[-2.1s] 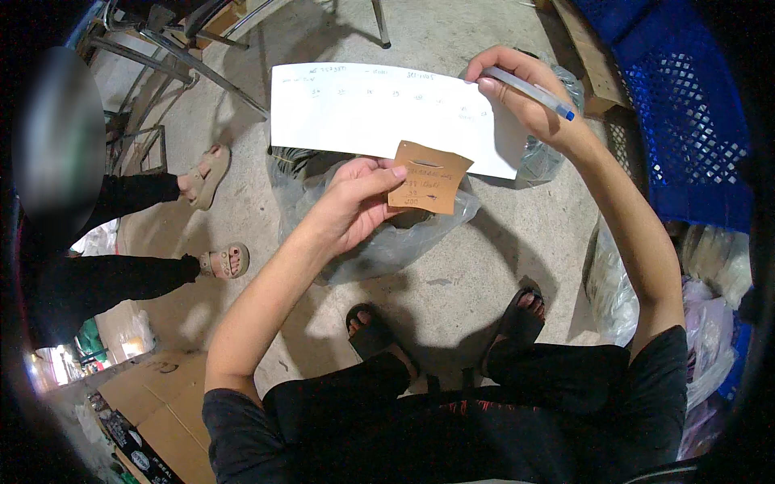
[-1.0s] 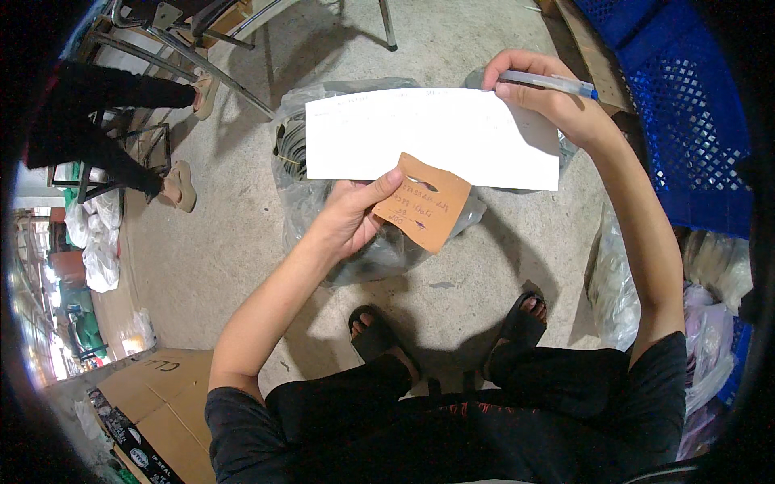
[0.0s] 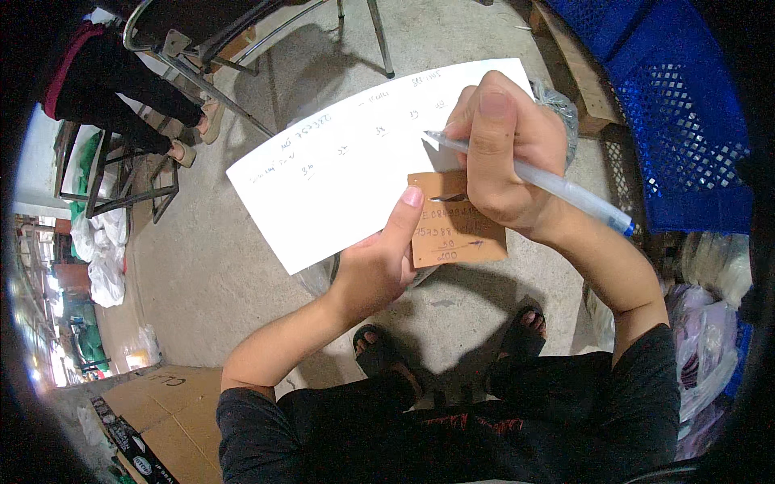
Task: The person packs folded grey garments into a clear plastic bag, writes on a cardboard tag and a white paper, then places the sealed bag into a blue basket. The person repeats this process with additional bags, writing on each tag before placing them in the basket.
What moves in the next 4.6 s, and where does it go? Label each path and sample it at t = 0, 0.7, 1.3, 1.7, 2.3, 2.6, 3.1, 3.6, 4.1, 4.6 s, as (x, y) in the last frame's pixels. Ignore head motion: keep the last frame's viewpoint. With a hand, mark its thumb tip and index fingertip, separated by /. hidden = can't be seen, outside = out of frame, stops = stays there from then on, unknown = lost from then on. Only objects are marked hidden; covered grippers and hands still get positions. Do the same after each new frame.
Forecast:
white paper sheet: (369, 163) (368, 163) (365, 165) (311, 122) (325, 130) (360, 135) (347, 150) (253, 124) (252, 116) (276, 116)
pen with blue cap: (539, 179) (539, 191) (545, 170) (541, 56) (429, 205) (426, 171) (440, 135) (384, 205) (396, 163) (434, 144)
brown cardboard tag: (455, 221) (457, 230) (451, 227) (356, 164) (350, 170) (376, 180) (413, 171) (382, 253) stops
open clear bag of grey pieces: (359, 229) (359, 229) (359, 229) (359, 229) (380, 236) (383, 236) (371, 226) (365, 207) stops
left hand: (426, 228)/(415, 182) (420, 227)/(419, 206) (414, 210)/(416, 192) (313, 151)/(326, 141) (321, 150)/(331, 151) (348, 157)/(357, 161) (344, 166)/(343, 185) (254, 142)/(302, 195) (257, 129)/(306, 162) (273, 130)/(293, 130)
right hand: (479, 92)/(467, 134) (480, 110)/(463, 139) (481, 86)/(461, 130) (502, 81)/(485, 54) (443, 234)/(415, 236) (418, 195)/(415, 186) (436, 160)/(428, 151) (396, 221)/(390, 215) (403, 183)/(411, 189) (430, 160)/(431, 172)

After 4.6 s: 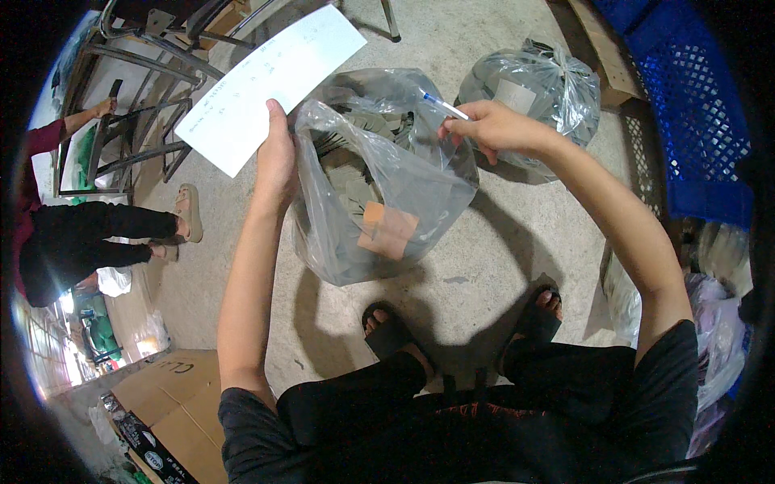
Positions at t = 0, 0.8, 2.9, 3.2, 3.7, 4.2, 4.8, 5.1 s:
white paper sheet: (269, 85) (265, 78) outside hidden hidden hidden hidden hidden
pen with blue cap: (448, 109) (470, 119) hidden hidden hidden hidden hidden hidden
open clear bag of grey pieces: (378, 179) (403, 180) stops
blue plastic basket: (696, 109) (696, 109) hidden (752, 189) (742, 187) (741, 149) hidden hidden
left hand: (265, 100)/(289, 99) (246, 108)/(281, 102) outside unknown
right hand: (444, 127)/(444, 139) (474, 139)/(475, 143) unknown

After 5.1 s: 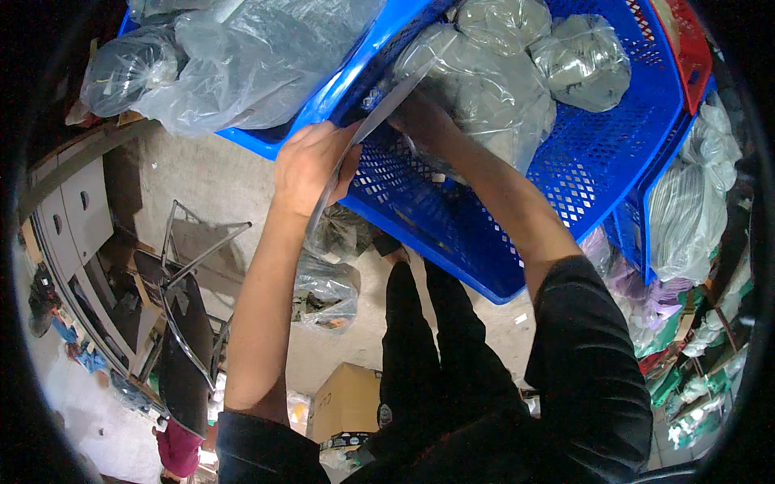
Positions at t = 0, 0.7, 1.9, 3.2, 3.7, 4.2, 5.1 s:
white paper sheet: (367, 125) (374, 120) (363, 115) (369, 122) (363, 122) (360, 120) (341, 116)
pen with blue cap: (450, 194) (427, 155) hidden (475, 184) (455, 154) (466, 180) (482, 224)
blue plastic basket: (509, 145) (511, 148) (516, 153) (505, 151) (509, 151) (499, 150) (509, 166)
large tied clear bag of grey garments: (478, 103) (481, 109) (468, 122) (463, 134) (469, 132) (466, 127) (465, 144)
left hand: (352, 150)/(360, 124) (353, 153)/(359, 126) (360, 135)/(356, 129) (366, 135)/(359, 122) (365, 135)/(357, 134) (365, 136)/(358, 134) (360, 129)/(343, 125)
right hand: (402, 125)/(388, 111) (443, 143)/(433, 135) (465, 171)/(451, 156) (467, 173)/(470, 163) (470, 166)/(469, 156) (438, 173)/(442, 155) (503, 227)/(500, 206)

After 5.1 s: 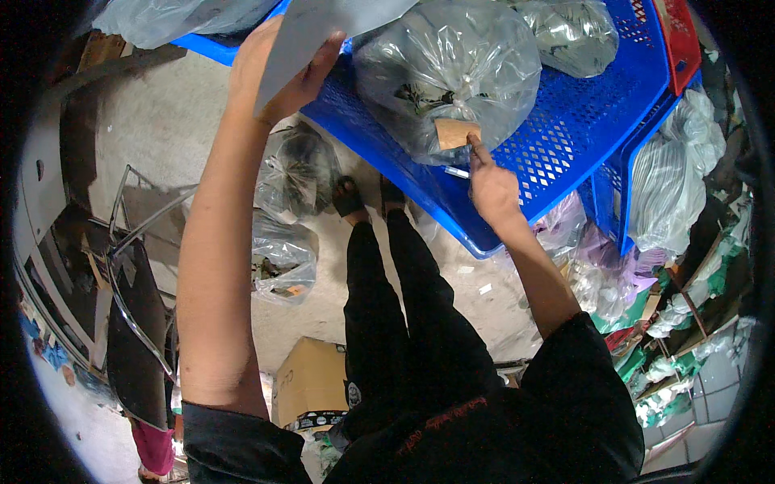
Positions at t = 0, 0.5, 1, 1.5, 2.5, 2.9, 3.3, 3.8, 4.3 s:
white paper sheet: (317, 24) (302, 32) (284, 36) (284, 45) (315, 153) (316, 164) stops
pen with blue cap: (459, 173) (501, 200) (498, 208) (475, 234) (473, 261) (420, 273) (430, 192) (401, 195) (399, 196)
left hand: (338, 37)/(318, 37) (337, 37)/(304, 46) (320, 44)/(310, 26) (320, 38)/(326, 18) (321, 177)/(322, 154) (315, 194)/(308, 169) (321, 194)/(317, 172) (325, 194)/(332, 178) (325, 194)/(335, 179)
right hand: (482, 176)/(478, 154) (510, 211)/(500, 189) (506, 220)/(496, 195) (484, 240)/(474, 222) (442, 221)/(440, 223) (376, 231)/(382, 231) (392, 140)/(379, 155) (346, 142)/(349, 140) (345, 138)/(348, 137)

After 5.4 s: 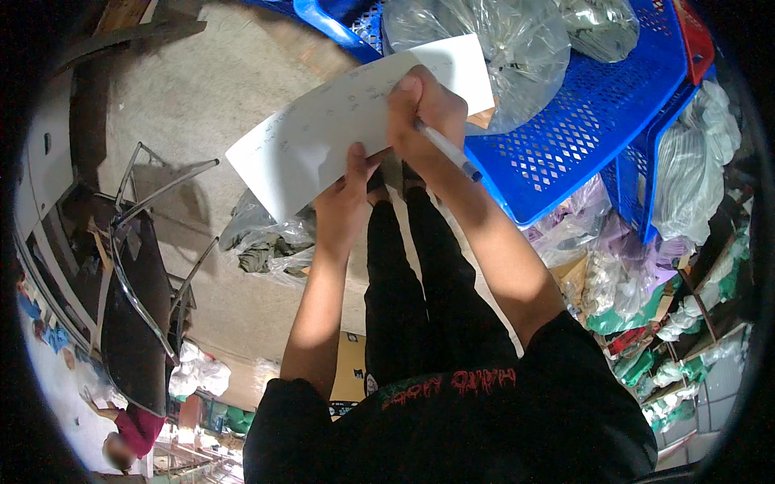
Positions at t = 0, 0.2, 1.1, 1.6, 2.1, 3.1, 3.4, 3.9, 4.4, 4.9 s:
white paper sheet: (355, 119) (353, 120) (352, 119) (204, 17) outside outside outside outside outside outside
pen with blue cap: (446, 148) (448, 145) (474, 123) (547, 134) (477, 87) (453, 65) (450, 78) (480, 67) (510, 58) (531, 80)
blue plastic basket: (521, 82) (521, 82) (521, 82) (521, 82) (528, 81) (526, 50) (526, 51) (528, 51) (525, 60) (526, 58)
large tied clear bag of grey garments: (490, 54) (490, 54) (490, 54) (490, 54) (483, 46) (481, 38) (478, 35) (478, 42) (477, 39) (493, 30)
left hand: (356, 144)/(360, 130) (358, 145)/(361, 131) (355, 145)/(362, 131) outside outside outside outside outside outside outside
right hand: (396, 80)/(396, 84) (402, 78)/(399, 79) (438, 64)/(418, 85) (528, 127)/(525, 113) (481, 105)/(490, 90) (455, 80)/(467, 76) (456, 90)/(454, 76) (431, 89)/(441, 80) (489, 62)/(502, 62) (504, 76)/(505, 103)

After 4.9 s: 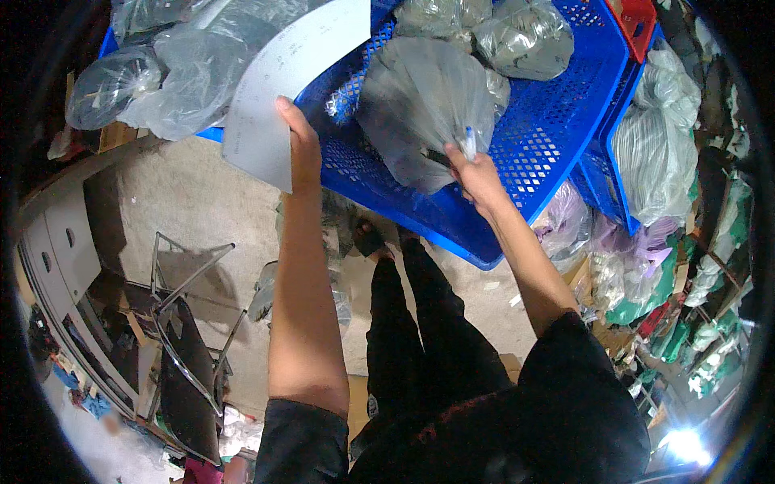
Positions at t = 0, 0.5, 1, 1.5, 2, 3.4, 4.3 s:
white paper sheet: (279, 85) (302, 70) (309, 62) (289, 68) (269, 84) (271, 93) (262, 90)
pen with blue cap: (470, 143) (531, 385) (495, 474) (394, 323) (450, 108) (382, 283) (463, 232)
blue plastic basket: (470, 111) (485, 72) (472, 84) (459, 108) (449, 126) (437, 135) (440, 130)
large tied clear bag of grey garments: (426, 113) (481, 190) (432, 370) (385, 254) (377, 256) stops
small clear bag with white label: hidden hidden (420, 79) (420, 79) (420, 79) (402, 225) (411, 232)
left hand: (287, 98)/(279, 94) (290, 97)/(278, 94) (290, 97)/(281, 90) (288, 93)/(273, 88) (280, 118)/(258, 112) (295, 105)/(271, 98) (292, 95)/(275, 88)
right hand: (446, 147)/(452, 170) (520, 374)/(519, 362) (501, 474)/(494, 464) (411, 328)/(408, 317) (446, 124)/(451, 122) (406, 268)/(380, 254) (432, 238)/(441, 210)

